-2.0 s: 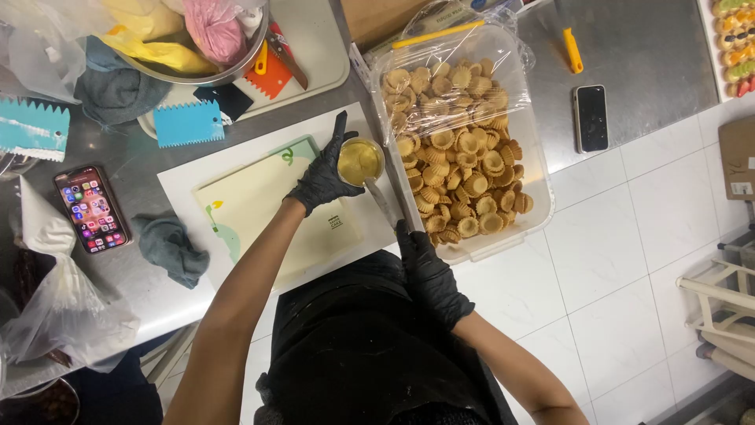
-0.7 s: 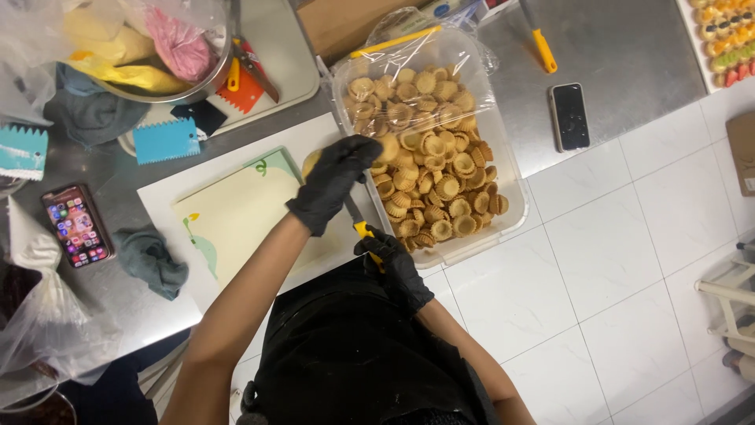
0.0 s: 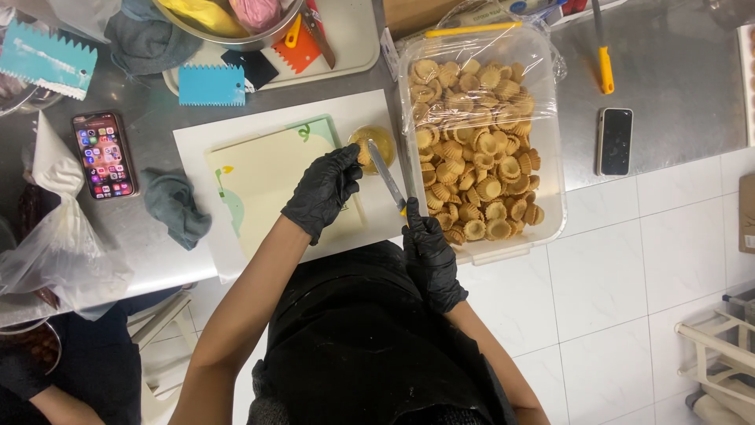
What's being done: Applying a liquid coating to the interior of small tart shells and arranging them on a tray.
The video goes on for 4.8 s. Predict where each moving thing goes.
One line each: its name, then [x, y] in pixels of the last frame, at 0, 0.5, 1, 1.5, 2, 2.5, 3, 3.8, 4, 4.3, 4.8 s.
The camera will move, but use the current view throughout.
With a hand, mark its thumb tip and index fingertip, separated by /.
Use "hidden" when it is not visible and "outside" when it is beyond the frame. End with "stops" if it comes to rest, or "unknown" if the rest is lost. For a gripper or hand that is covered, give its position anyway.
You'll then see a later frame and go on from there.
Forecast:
yellow-handled metal spatula: [394, 191] [405, 194] [399, 191] [398, 192] [399, 198] [398, 206] [389, 185] [402, 206] [396, 202] [415, 212] [405, 193]
small tart shell: [362, 153] [345, 149] [280, 158] stops
small tart shell: hidden hidden hidden hidden hidden hidden [287, 129] [360, 157] [363, 155] [369, 161] [265, 171]
left hand: [354, 147]/[358, 158] [339, 165]/[335, 153] [283, 173]/[280, 167] [282, 170]/[269, 169] [317, 160]/[316, 129] [451, 153]/[453, 149] [271, 135]/[278, 126] [352, 163]/[357, 164] [358, 164]/[365, 165] [356, 170]/[364, 170] [266, 183]/[254, 183]
right hand: [406, 234]/[411, 201] [411, 229]/[416, 201] [408, 227]/[412, 201] [407, 225]/[411, 200] [403, 226]/[407, 199] [399, 230]/[403, 199] [398, 213]/[398, 183] [410, 243]/[413, 216] [409, 251]/[406, 221] [420, 236]/[419, 206] [423, 224]/[419, 203]

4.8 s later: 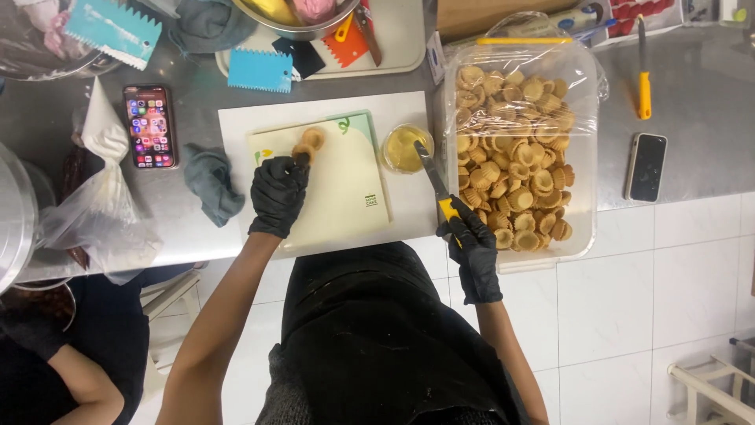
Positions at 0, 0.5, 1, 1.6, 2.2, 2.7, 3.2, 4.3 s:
yellow-handled metal spatula: [439, 189] [438, 192] [434, 199] [417, 176] [418, 185] [420, 177] [431, 195] [431, 189]
small tart shell: hidden hidden hidden hidden hidden [395, 166] [398, 147] [268, 170]
left hand: [302, 164]/[291, 163] [295, 163]/[288, 159] [438, 169]/[449, 143] [508, 160]/[503, 151] [511, 186]/[510, 181] [383, 172]/[390, 168] [390, 155]/[394, 152] [277, 185]/[272, 183]
right hand: [453, 221]/[451, 201] [453, 222]/[451, 202] [444, 225]/[442, 200] [434, 222]/[432, 210] [431, 229]/[433, 216] [439, 197]/[429, 184] [442, 243]/[442, 214] [439, 231]/[441, 202]

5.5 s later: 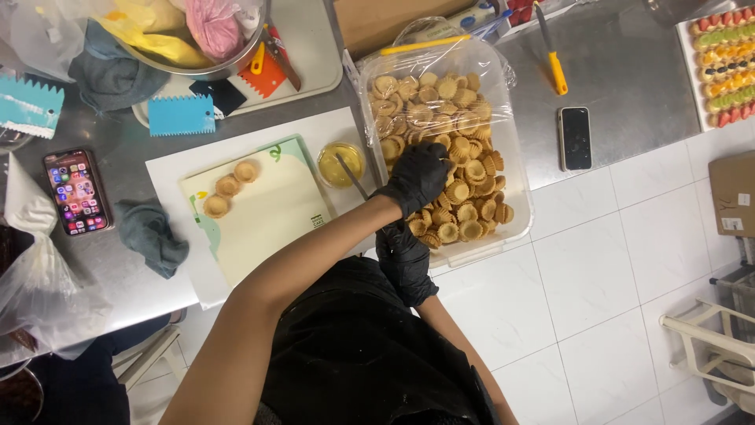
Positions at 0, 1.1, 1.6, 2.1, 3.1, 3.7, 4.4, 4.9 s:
yellow-handled metal spatula: [362, 190] [374, 206] [375, 201] [374, 213] [369, 207] [366, 215] [359, 200] [368, 202]
small tart shell: hidden [319, 172] [340, 169] [345, 178] [214, 237] stops
left hand: [440, 176]/[441, 170] [308, 178]/[315, 178] [326, 174]/[334, 173] [341, 195]/[337, 179] [228, 253]/[216, 241] [341, 204]/[339, 181] [456, 165]/[475, 152] [269, 174]/[278, 168]
right hand: [382, 243]/[381, 225] [393, 243]/[390, 215] [397, 247]/[386, 215] [392, 233]/[384, 217] [392, 228]/[385, 216] [383, 236]/[375, 219] [382, 237]/[375, 224] [391, 230]/[382, 212]

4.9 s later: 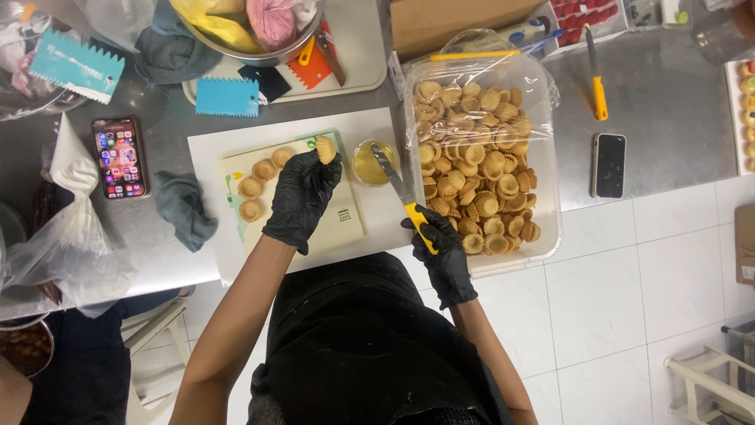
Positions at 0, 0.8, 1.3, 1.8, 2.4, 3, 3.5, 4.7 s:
yellow-handled metal spatula: [403, 196] [393, 197] [409, 196] [394, 197] [393, 197] [387, 191] [381, 181] [398, 199]
small tart shell: [326, 149] [357, 167] [355, 191] [307, 155] stops
small tart shell: hidden hidden hidden hidden hidden hidden [485, 176] [348, 149]
left hand: [312, 157]/[321, 152] [349, 167]/[362, 171] [354, 204]/[349, 192] [309, 166]/[307, 163] [327, 170]/[322, 145] [482, 153]/[477, 153] [470, 165]/[483, 153] [333, 159]/[337, 139]
right hand: [423, 226]/[416, 208] [413, 236]/[408, 212] [418, 233]/[420, 205] [405, 233]/[406, 207] [404, 233]/[402, 205] [405, 233]/[407, 216] [404, 232]/[405, 218] [428, 246]/[423, 220]

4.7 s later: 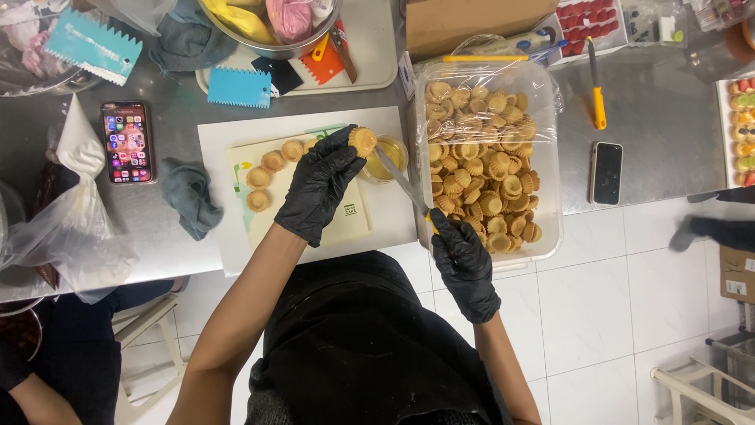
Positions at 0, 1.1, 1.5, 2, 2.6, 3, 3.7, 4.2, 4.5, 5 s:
yellow-handled metal spatula: [410, 192] [416, 202] [413, 200] [470, 204] [557, 219] [533, 209] [459, 193] [440, 188] [435, 192] [434, 206]
small tart shell: [362, 142] [341, 166] [337, 164] stops
small tart shell: hidden hidden hidden hidden hidden [494, 183] [425, 165] [416, 170] [409, 164] [390, 144]
left hand: [348, 150]/[352, 132] [337, 182]/[342, 175] [328, 188]/[337, 175] [412, 191]/[427, 179] [487, 177]/[500, 161] [492, 191]/[500, 181] [418, 168]/[425, 158] [404, 180]/[413, 171] [390, 167]/[404, 165] [367, 154]/[378, 146]
right hand: [437, 241]/[435, 214] [438, 231]/[431, 211] [438, 235]/[430, 214] [486, 237]/[474, 221] [556, 252]/[541, 239] [543, 242]/[531, 227] [470, 239]/[475, 208] [448, 238]/[458, 209] [445, 244]/[451, 214] [454, 258]/[457, 231]

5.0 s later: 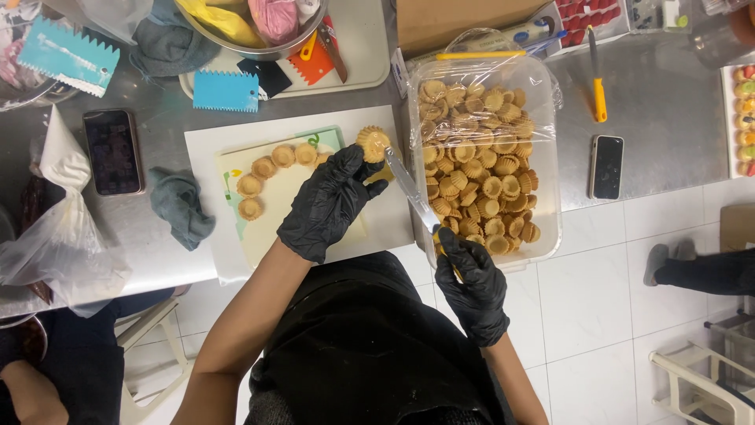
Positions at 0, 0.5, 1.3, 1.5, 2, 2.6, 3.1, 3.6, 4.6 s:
yellow-handled metal spatula: [420, 207] [421, 201] [421, 203] [423, 203] [552, 203] [486, 186] [380, 190] [407, 198] [412, 194]
small tart shell: [373, 144] [331, 194] [337, 182] stops
small tart shell: hidden hidden hidden hidden hidden [456, 222] [332, 194] [356, 163] [349, 185]
left hand: [349, 156]/[360, 147] [332, 212]/[335, 200] [327, 202]/[332, 185] [331, 202]/[333, 192] [478, 190]/[497, 176] [441, 220]/[456, 205] [322, 203]/[325, 188] [349, 172]/[349, 157] [348, 207]/[356, 189]
right hand: [443, 258]/[444, 232] [451, 235]/[437, 217] [446, 231]/[435, 218] [447, 231]/[435, 218] [558, 247]/[544, 226] [506, 226]/[499, 208] [395, 201]/[388, 195] [441, 234]/[429, 213] [428, 226]/[424, 207]

